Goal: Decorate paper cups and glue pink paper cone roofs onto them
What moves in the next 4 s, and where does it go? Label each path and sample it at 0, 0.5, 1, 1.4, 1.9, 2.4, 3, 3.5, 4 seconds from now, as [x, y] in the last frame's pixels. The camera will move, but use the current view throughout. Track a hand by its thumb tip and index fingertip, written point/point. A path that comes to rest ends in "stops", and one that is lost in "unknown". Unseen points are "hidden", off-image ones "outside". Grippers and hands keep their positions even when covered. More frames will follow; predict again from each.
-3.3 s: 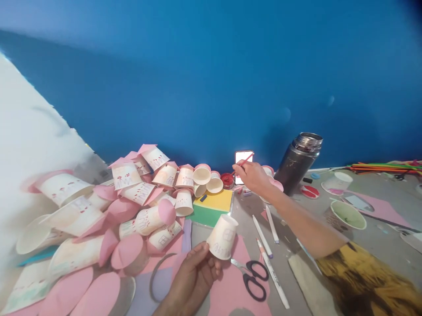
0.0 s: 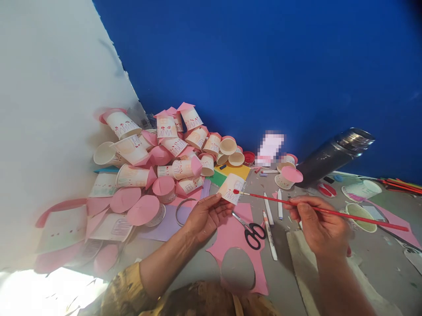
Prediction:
long red paintbrush: [319, 210] [320, 210] [322, 209] [322, 208] [325, 209] [323, 210] [323, 209] [328, 210] [328, 210]
right hand: [297, 202]/[290, 203] [298, 202]/[292, 202] [301, 202]/[295, 202] [302, 202]/[296, 202] [305, 202]/[299, 202] [301, 202]/[295, 203] [303, 201]/[298, 202] [306, 201]/[300, 201] [307, 202]/[301, 201]

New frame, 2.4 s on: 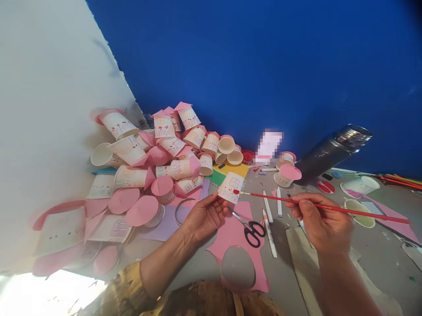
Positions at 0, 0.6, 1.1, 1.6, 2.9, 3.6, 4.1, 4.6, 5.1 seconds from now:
white decorated paper cup: [231, 187] [230, 187] [231, 188] [230, 187] [229, 187] [249, 215] [253, 207] [228, 187] [229, 188]
long red paintbrush: [320, 206] [321, 206] [326, 207] [326, 206] [319, 205] [281, 209] [287, 207] [325, 215] [316, 219]
left hand: [217, 195]/[219, 194] [216, 194]/[219, 194] [217, 195]/[219, 194] [217, 194]/[219, 194] [214, 194]/[218, 193] [231, 211]/[237, 211] [246, 222]/[243, 220] [219, 198]/[220, 197] [220, 198]/[219, 198]
right hand: [299, 199]/[293, 200] [301, 198]/[296, 199] [304, 198]/[298, 198] [305, 199]/[299, 198] [304, 199]/[298, 199] [265, 214]/[260, 194] [265, 203]/[266, 189] [318, 211]/[303, 207] [291, 212]/[281, 211]

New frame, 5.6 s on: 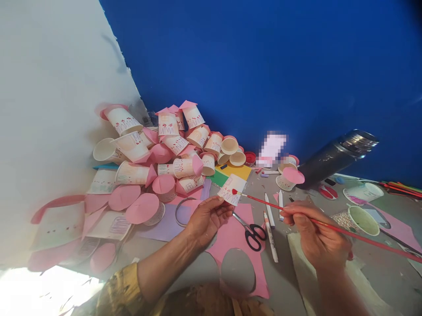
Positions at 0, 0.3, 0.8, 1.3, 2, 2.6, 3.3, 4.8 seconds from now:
right hand: [296, 215]/[286, 215] [299, 215]/[289, 214] [300, 214]/[290, 213] [302, 214]/[293, 214] [300, 215]/[290, 215] [305, 215]/[293, 213] [302, 215]/[291, 215] [305, 213]/[294, 213]

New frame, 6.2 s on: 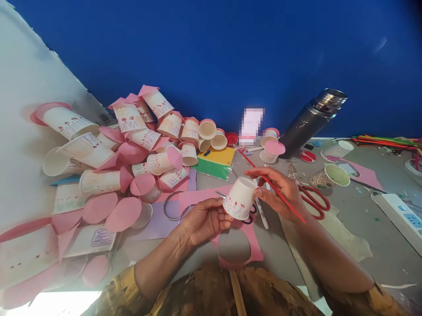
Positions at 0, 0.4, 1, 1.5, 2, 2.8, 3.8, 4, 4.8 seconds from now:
white decorated paper cup: [240, 197] [247, 190] [217, 172] [214, 172] [215, 173] [216, 174] stops
long red paintbrush: [272, 184] [281, 181] [306, 180] [295, 190] [296, 191] [300, 188] [304, 188] [304, 188] [302, 190]
left hand: [224, 203]/[229, 203] [242, 207]/[241, 207] [212, 187]/[212, 187] stops
right hand: [253, 189]/[250, 174] [257, 179]/[258, 169] [291, 180]/[279, 178] [277, 189]/[268, 187] [274, 189]/[266, 188] [280, 186]/[271, 186] [284, 186]/[276, 185] [284, 186]/[276, 186] [281, 189]/[273, 189]

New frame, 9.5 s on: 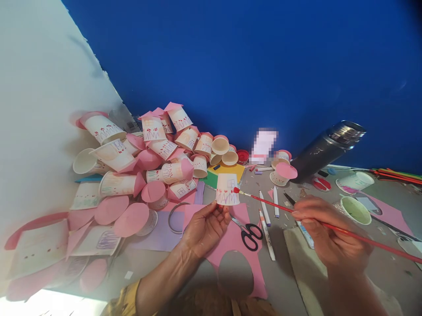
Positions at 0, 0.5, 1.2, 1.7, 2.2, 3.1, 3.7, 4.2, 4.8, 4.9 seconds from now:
white decorated paper cup: [228, 190] [243, 205] [252, 214] [254, 213] [228, 192] stops
long red paintbrush: [324, 226] [319, 214] [290, 206] [286, 209] [295, 212] [315, 221] [316, 220] stops
left hand: [217, 204]/[216, 204] [231, 212]/[232, 216] [240, 222]/[239, 225] [249, 232]/[246, 230] [220, 206]/[220, 207] stops
right hand: [302, 219]/[295, 217] [292, 201]/[287, 194] [268, 211]/[267, 192] [265, 207]/[265, 192] unknown

